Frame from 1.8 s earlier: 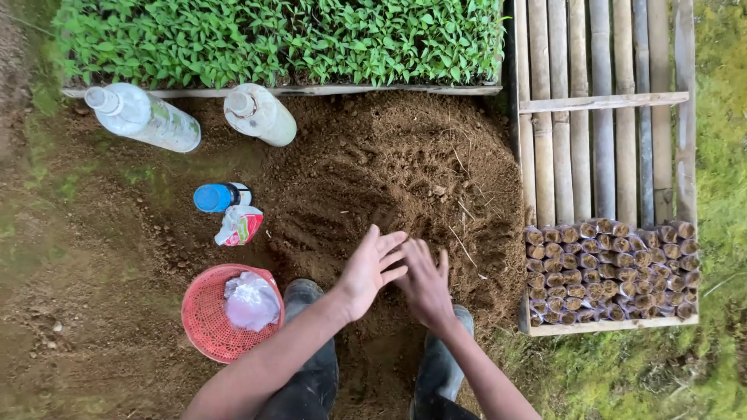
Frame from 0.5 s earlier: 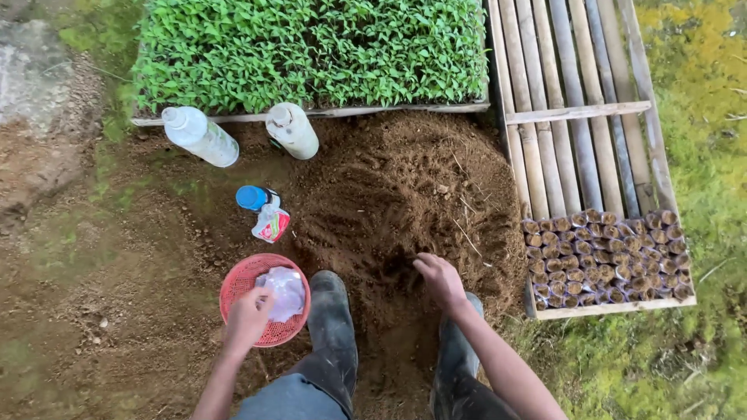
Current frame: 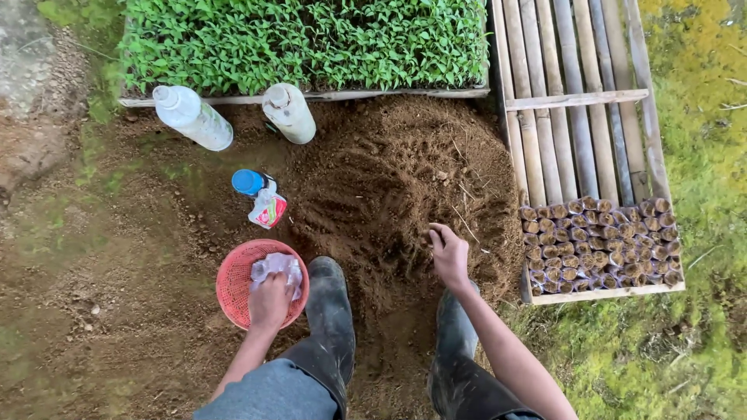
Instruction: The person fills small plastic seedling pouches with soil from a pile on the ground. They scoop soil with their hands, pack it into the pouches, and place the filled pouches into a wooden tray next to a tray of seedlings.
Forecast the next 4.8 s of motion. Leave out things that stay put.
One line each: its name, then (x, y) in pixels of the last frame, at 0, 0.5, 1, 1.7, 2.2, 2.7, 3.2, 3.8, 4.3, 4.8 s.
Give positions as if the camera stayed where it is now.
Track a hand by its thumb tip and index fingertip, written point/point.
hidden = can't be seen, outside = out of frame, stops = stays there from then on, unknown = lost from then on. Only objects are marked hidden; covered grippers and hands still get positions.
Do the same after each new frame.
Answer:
small clear plastic seedling pouch: hidden hidden hidden (284, 267) (312, 261) (371, 261) (417, 236) (443, 209) (441, 231) (440, 230)
left hand: (294, 288)/(285, 285) (280, 293)/(279, 293) (266, 289)/(263, 274) (289, 262)/(283, 248) (306, 250)/(304, 235) (368, 250)/(372, 226) (418, 228)/(423, 209) (435, 198)/(442, 195) (444, 221)/(445, 224) (441, 211)/(446, 222)
right hand: (429, 231)/(426, 225) (427, 235)/(427, 236) (421, 238)/(426, 243) (409, 248)/(425, 219) (406, 244)/(417, 220) (378, 258)/(370, 252) (419, 233)/(418, 231) (445, 218)/(440, 219) (445, 229)/(444, 227) (448, 225)/(445, 229)

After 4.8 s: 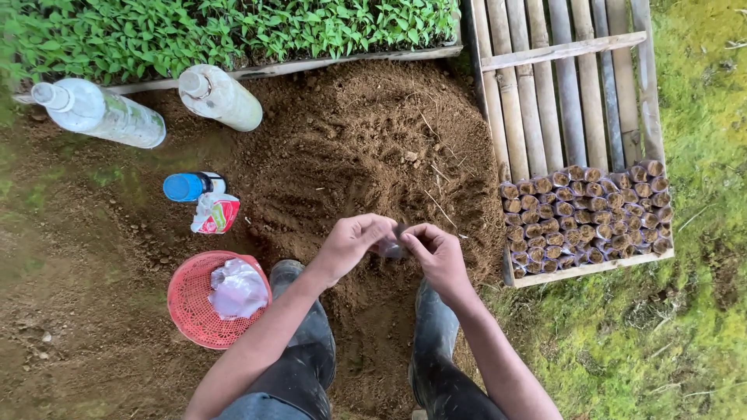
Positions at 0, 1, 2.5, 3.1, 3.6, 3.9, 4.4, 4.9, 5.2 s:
small clear plastic seedling pouch: (393, 243) (392, 236) (392, 242) (393, 225) (392, 227) (393, 225) (385, 226) (389, 231) (382, 232)
left hand: (390, 223)/(399, 233) (380, 213)/(401, 222) (393, 237)/(397, 238) (384, 224)/(388, 230) (385, 223)/(391, 232) (386, 226)/(386, 228) (388, 231)/(386, 236) (390, 236)/(387, 237) (380, 227)/(379, 228)
right hand: (403, 234)/(400, 238) (406, 233)/(406, 234) (396, 237)/(400, 237) (391, 235)/(404, 214) (405, 227)/(413, 211) (410, 226)/(420, 215) (387, 240)/(390, 232) (398, 235)/(398, 233) (388, 245)/(388, 244)

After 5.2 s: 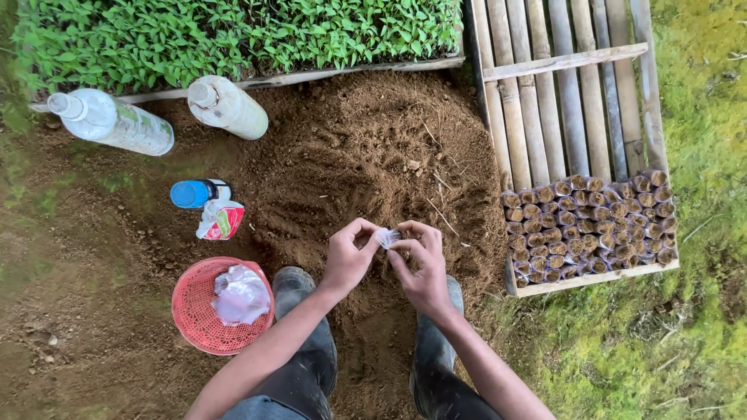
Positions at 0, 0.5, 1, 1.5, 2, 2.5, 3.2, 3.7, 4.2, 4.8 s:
right hand: (391, 251)/(392, 250) (399, 241)/(397, 238) (406, 233)/(401, 238) (411, 233)/(406, 238) (402, 236)/(397, 240) (405, 235)/(401, 240) (387, 248)/(391, 233) (380, 253)/(382, 238) (381, 252)/(382, 241) (384, 243)/(391, 221)

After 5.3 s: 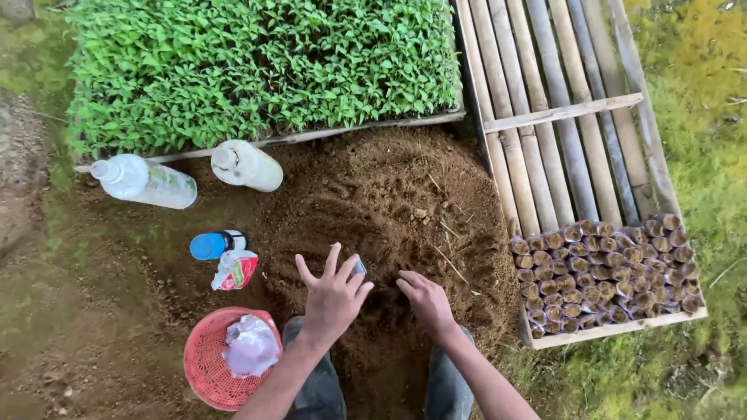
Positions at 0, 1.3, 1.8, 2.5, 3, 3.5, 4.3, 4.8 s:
small clear plastic seedling pouch: (358, 267) (385, 269) (376, 267) (378, 268) (378, 269) stops
left hand: (374, 281)/(361, 280) (399, 298)/(385, 281) (395, 295)/(378, 273) (396, 301)/(383, 272) stops
right hand: (407, 288)/(399, 282) (406, 269)/(400, 262) (407, 291)/(394, 285) (402, 294)/(392, 265) (414, 269)/(413, 259) (397, 300)/(389, 274) (404, 288)/(395, 261) (418, 268)/(414, 258)

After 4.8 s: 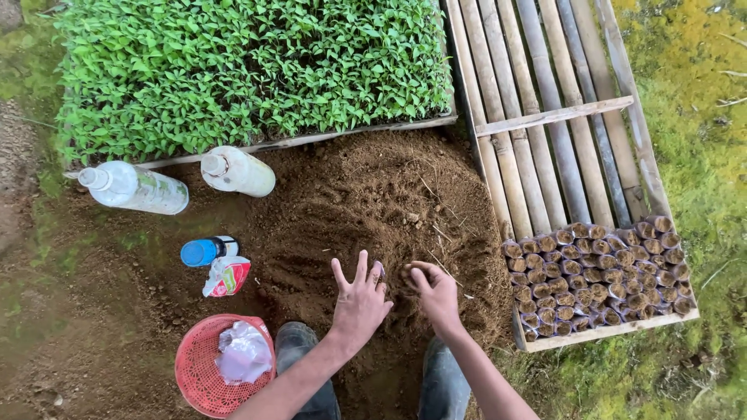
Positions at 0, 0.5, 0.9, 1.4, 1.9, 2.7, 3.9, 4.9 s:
left hand: (391, 305)/(378, 283) (387, 300)/(375, 274) (389, 306)/(375, 287) (389, 302)/(376, 280) (387, 304)/(376, 295) (384, 304)/(381, 278) (385, 300)/(375, 278) (374, 291)/(369, 286)
right hand: (413, 273)/(409, 263) (407, 304)/(389, 290) (406, 271)/(403, 264) (410, 298)/(391, 288) (395, 278)/(396, 264) (390, 287)/(386, 263) (396, 307)/(384, 278) (396, 305)/(388, 299)

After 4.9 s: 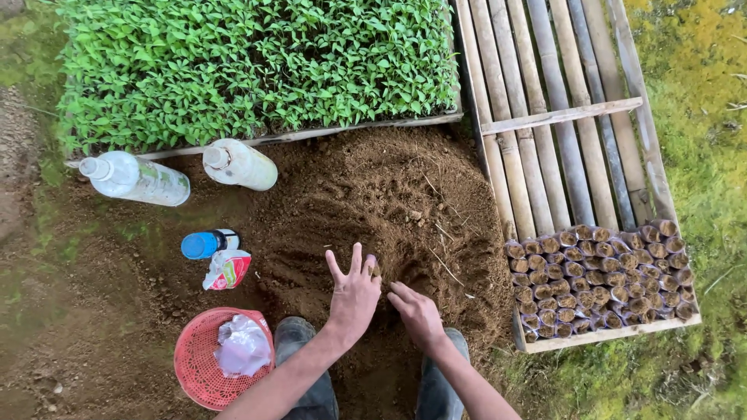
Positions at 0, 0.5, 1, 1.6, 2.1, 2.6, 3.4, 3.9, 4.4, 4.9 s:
left hand: (376, 287)/(371, 282) (378, 297)/(376, 284) (369, 293)/(370, 283) (363, 293)/(373, 277) (363, 296)/(372, 287) (368, 290)/(373, 275) (376, 294)/(370, 277) stops
right hand: (397, 302)/(389, 296) (401, 287)/(399, 265) (400, 289)/(396, 279) (396, 313)/(387, 284) (399, 280)/(398, 273) (412, 307)/(385, 286) (392, 306)/(391, 273) (400, 290)/(390, 283) (395, 295)/(397, 266) (398, 290)/(394, 283)

